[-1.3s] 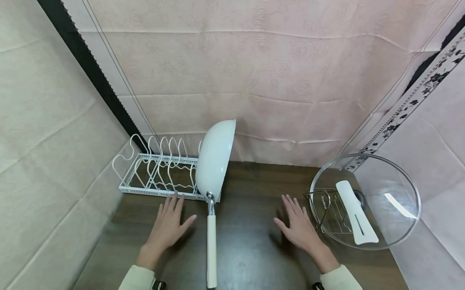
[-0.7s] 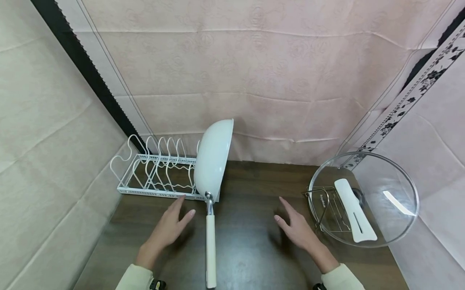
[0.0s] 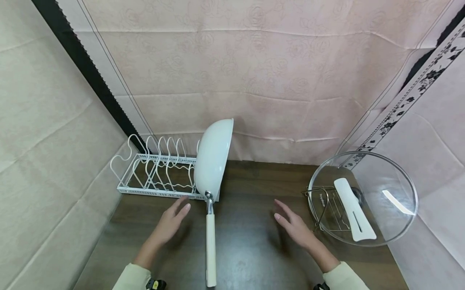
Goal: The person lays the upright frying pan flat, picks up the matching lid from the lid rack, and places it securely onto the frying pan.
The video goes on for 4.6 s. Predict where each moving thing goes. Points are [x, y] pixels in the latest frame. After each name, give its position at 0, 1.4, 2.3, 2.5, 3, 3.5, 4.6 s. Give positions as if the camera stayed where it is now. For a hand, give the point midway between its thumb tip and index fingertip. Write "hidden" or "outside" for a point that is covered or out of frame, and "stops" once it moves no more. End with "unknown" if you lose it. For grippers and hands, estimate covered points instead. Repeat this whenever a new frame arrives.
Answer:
left hand: [186, 199] [196, 201] [205, 205] [207, 205] [214, 209] [218, 210] [217, 215]
right hand: [274, 207] [259, 215] [240, 226] [238, 227] [233, 230] [233, 231] [224, 238]

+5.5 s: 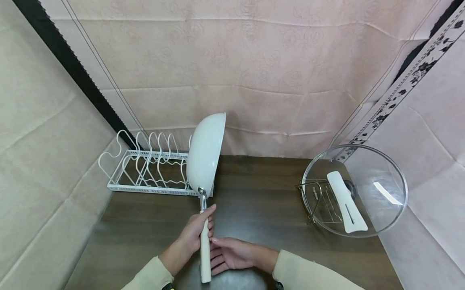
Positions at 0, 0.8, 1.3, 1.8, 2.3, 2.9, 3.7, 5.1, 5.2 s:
right hand: [206, 246] [197, 253] [195, 255] [195, 257] [195, 256] [196, 255] [195, 256] stops

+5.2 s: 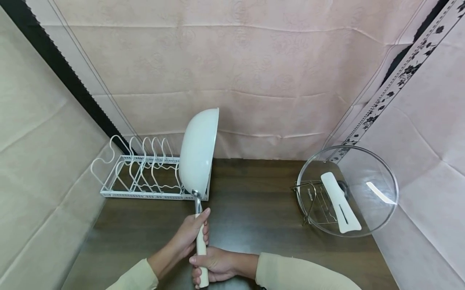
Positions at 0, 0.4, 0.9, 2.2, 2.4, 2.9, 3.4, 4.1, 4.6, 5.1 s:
white frying pan with dark interior: [199, 153] [198, 150] [196, 145] [197, 133] [198, 131] [201, 124] [209, 115] [218, 110] [225, 111] [232, 115]
left hand: [206, 217] [206, 216] [205, 214] [205, 210] [205, 210] [207, 208] [214, 205] [226, 201] [233, 202] [239, 203]
right hand: [191, 264] [192, 264] [190, 263] [192, 259] [191, 259] [192, 256] [198, 254] [214, 250] [222, 252] [231, 253]

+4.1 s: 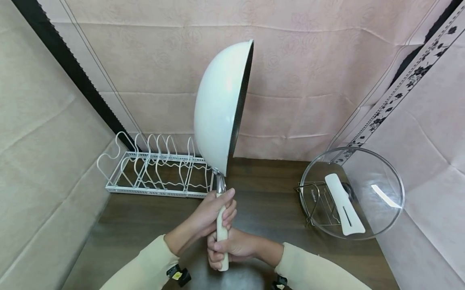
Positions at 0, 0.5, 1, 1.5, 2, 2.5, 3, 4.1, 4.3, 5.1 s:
white frying pan with dark interior: [222, 110] [229, 110] [236, 114] [237, 117] [238, 119] [239, 121] [242, 129] [242, 133] [243, 138] [246, 145]
left hand: [228, 200] [235, 201] [241, 203] [245, 205] [245, 206] [250, 208] [250, 209] [254, 208] stops
right hand: [216, 249] [223, 251] [232, 252] [238, 252] [235, 255] [236, 254] [236, 257] [242, 257] stops

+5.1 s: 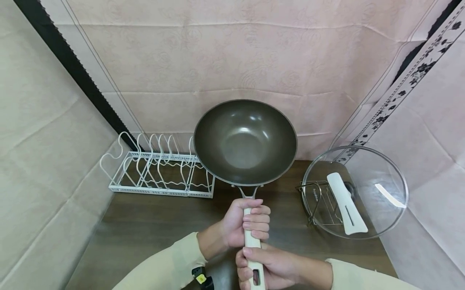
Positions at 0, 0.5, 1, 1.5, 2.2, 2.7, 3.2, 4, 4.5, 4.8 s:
right hand: [243, 258] [243, 256] [243, 257] [231, 252] [240, 248] [263, 239] [282, 231] [298, 191] [305, 168] [307, 154]

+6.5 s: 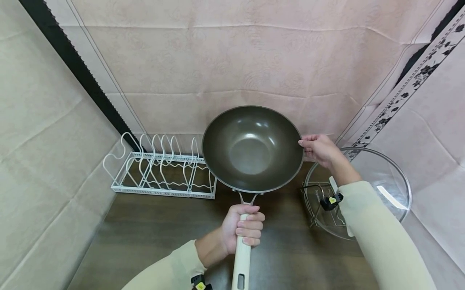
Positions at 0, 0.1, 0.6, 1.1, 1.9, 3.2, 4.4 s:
white frying pan with dark interior: [253, 151] [254, 151] [261, 154] [266, 155] [268, 163] [265, 171] [263, 180]
left hand: [251, 214] [251, 215] [249, 220] [247, 222] [242, 225] [225, 224] [209, 213]
right hand: [296, 142] [298, 144] [308, 152] [313, 159] [314, 171] [305, 188] [295, 211]

